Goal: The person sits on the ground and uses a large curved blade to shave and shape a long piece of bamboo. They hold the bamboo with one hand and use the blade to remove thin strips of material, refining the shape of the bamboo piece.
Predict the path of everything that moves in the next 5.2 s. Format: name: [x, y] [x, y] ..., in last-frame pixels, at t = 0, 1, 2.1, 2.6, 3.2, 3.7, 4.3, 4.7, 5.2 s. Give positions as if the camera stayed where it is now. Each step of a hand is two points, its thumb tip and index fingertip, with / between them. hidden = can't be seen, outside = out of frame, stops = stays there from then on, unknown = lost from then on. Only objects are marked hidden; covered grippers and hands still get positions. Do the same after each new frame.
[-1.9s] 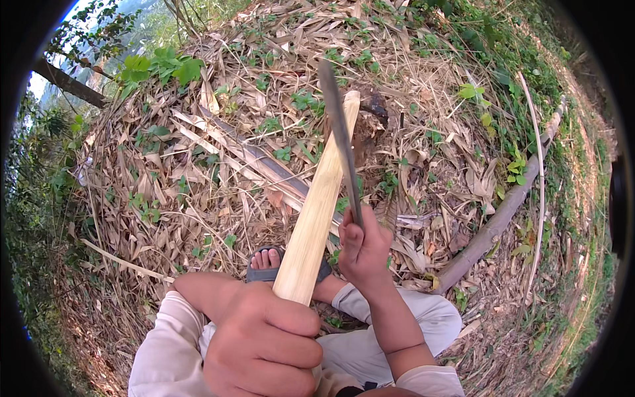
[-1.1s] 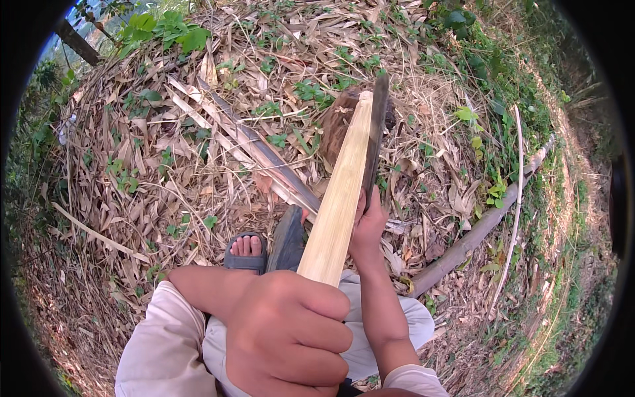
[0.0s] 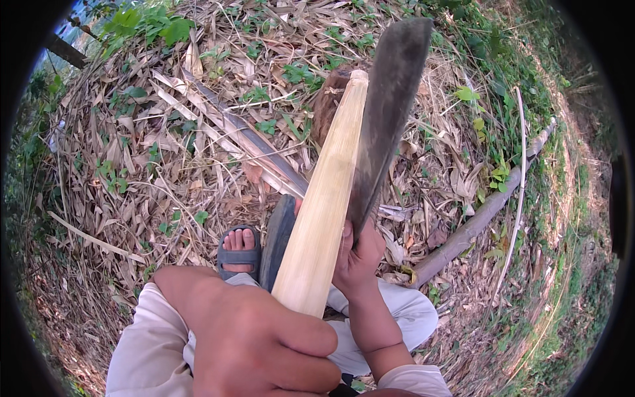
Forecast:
machete with dark curved blade: [378, 144] [368, 137] [366, 112] [339, 112] [342, 126] [341, 210] [337, 202] stops
long pale bamboo slat: [325, 203] [316, 209] [315, 198] [286, 189] [432, 164] hidden hidden hidden hidden
left hand: outside outside/[253, 387] [285, 393]/[255, 382] outside/[238, 396] [327, 349]/[314, 292] [410, 368]/[400, 325] [437, 375]/[431, 335] [434, 385]/[431, 341] outside/[427, 353]
right hand: [337, 214]/[336, 194] [341, 216]/[336, 203] [350, 166]/[349, 173] [335, 170]/[340, 179] [321, 161]/[323, 172] [315, 238]/[314, 241] [311, 221]/[310, 223] stops

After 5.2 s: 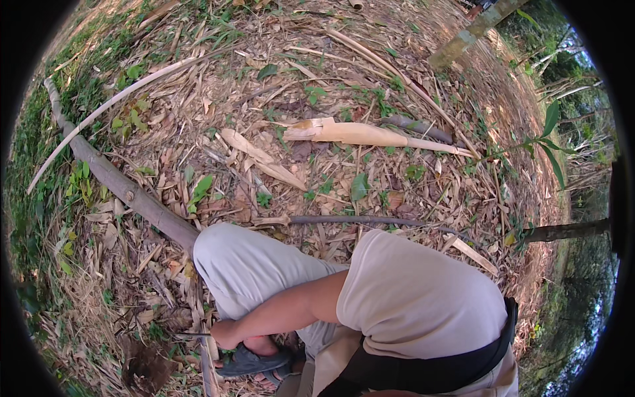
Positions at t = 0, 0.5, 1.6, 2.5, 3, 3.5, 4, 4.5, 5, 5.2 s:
machete with dark curved blade: [198, 334] [200, 334] outside outside outside outside outside outside [174, 373] [175, 376]
right hand: [221, 344]/[225, 339] [229, 343]/[229, 341] outside outside outside/[183, 396] outside/[183, 391] outside outside/[174, 394] [205, 379]/[196, 374] [208, 385]/[201, 380]

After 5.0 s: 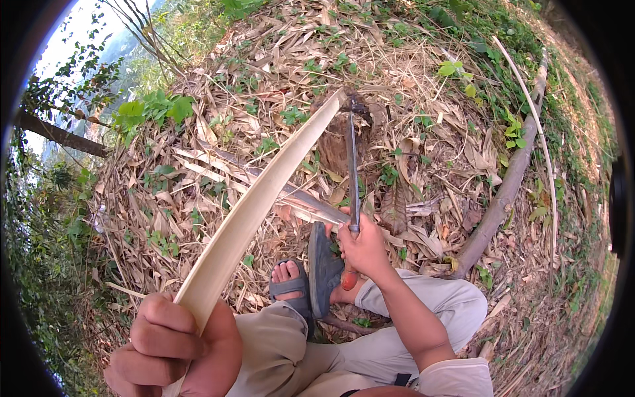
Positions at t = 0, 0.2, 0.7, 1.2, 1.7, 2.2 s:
machete with dark curved blade: [353, 184] [356, 188] [275, 231] [316, 215] [227, 244] [247, 270]
long pale bamboo slat: [243, 220] [234, 215] [218, 244] [218, 236] [237, 216] [275, 247]
left hand: outside/[161, 381] outside/[140, 364] outside/[129, 376] unknown
right hand: [339, 226]/[342, 210] [337, 233]/[337, 218] [323, 277]/[319, 246] [338, 276]/[338, 246] [302, 290]/[304, 251] [323, 280]/[328, 260]

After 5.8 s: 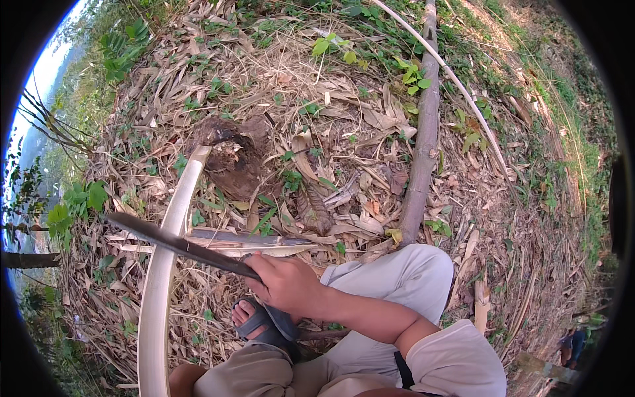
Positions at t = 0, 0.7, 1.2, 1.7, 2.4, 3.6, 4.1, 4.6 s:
machete with dark curved blade: [198, 253] [228, 204] [231, 185] [229, 207] [222, 212] [240, 181] [231, 197] [220, 200]
long pale bamboo slat: hidden hidden [160, 273] hidden hidden [169, 290] [166, 291] [159, 299]
right hand: [249, 279]/[255, 266] [263, 244]/[266, 230] [261, 221]/[270, 222] [248, 256]/[258, 235] [228, 267]/[239, 258] [272, 234]/[281, 218] [274, 247]/[282, 224] [270, 243]/[276, 222]

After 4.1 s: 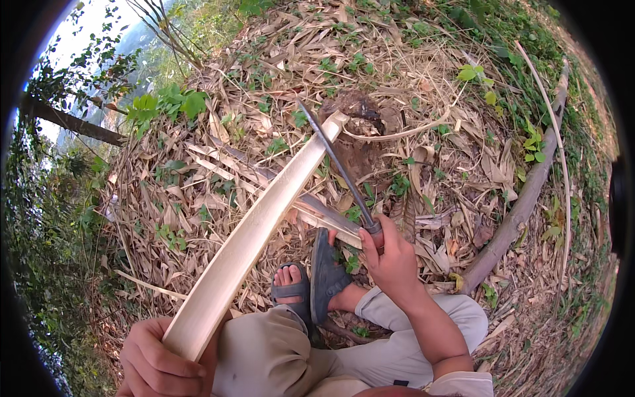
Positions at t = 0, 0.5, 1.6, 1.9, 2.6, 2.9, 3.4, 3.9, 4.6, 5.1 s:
machete with dark curved blade: [342, 171] [330, 168] [347, 162] [369, 161] [394, 153] [380, 160] [376, 152] [254, 230] [365, 154] [290, 191]
long pale bamboo slat: [251, 233] [239, 237] [241, 240] [233, 246] [212, 248] [199, 234] [209, 220] [205, 231] [216, 233] [191, 235]
left hand: outside outside outside/[157, 393] outside/[156, 394] outside unknown
right hand: [360, 237]/[376, 219] [359, 231]/[372, 214] [364, 223]/[376, 218] [373, 214]/[382, 218] [400, 209]/[406, 212] [392, 216]/[400, 217] [380, 208]/[392, 198] [332, 273]/[343, 244] [366, 211]/[379, 210] [334, 258]/[349, 239]

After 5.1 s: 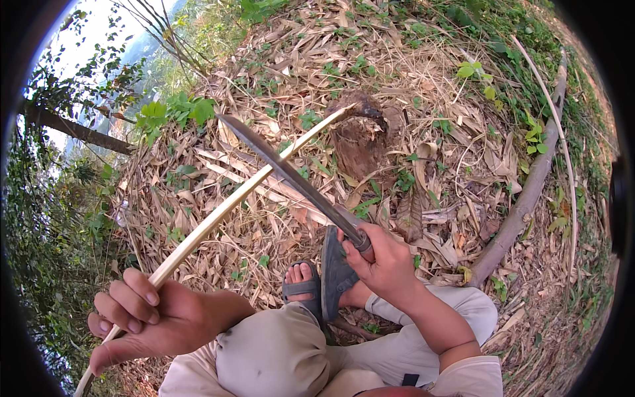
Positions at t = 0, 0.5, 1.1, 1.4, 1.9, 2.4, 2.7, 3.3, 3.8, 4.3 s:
machete with dark curved blade: [301, 185] [267, 241] [357, 143] [369, 144] [359, 148] [339, 159] [373, 144] stops
long pale bamboo slat: [209, 221] [217, 219] [224, 215] [222, 216] [228, 201] [234, 194] [234, 193] [227, 198] [224, 201] [256, 203]
left hand: [101, 374]/[110, 330] [106, 378]/[114, 336] [104, 372]/[116, 337] [103, 367]/[115, 332] [95, 358]/[111, 325] [94, 359]/[112, 328] [92, 355]/[111, 324] [88, 356]/[98, 322] [99, 371]/[105, 357] outside/[170, 391]
right hand: [344, 248]/[357, 230] [341, 258]/[354, 240] [374, 204]/[385, 196] [375, 202]/[385, 197] [372, 202]/[383, 192] [359, 219]/[369, 205] [376, 197]/[386, 193] [382, 193]/[390, 195] [379, 195]/[391, 198] [382, 192]/[392, 189]

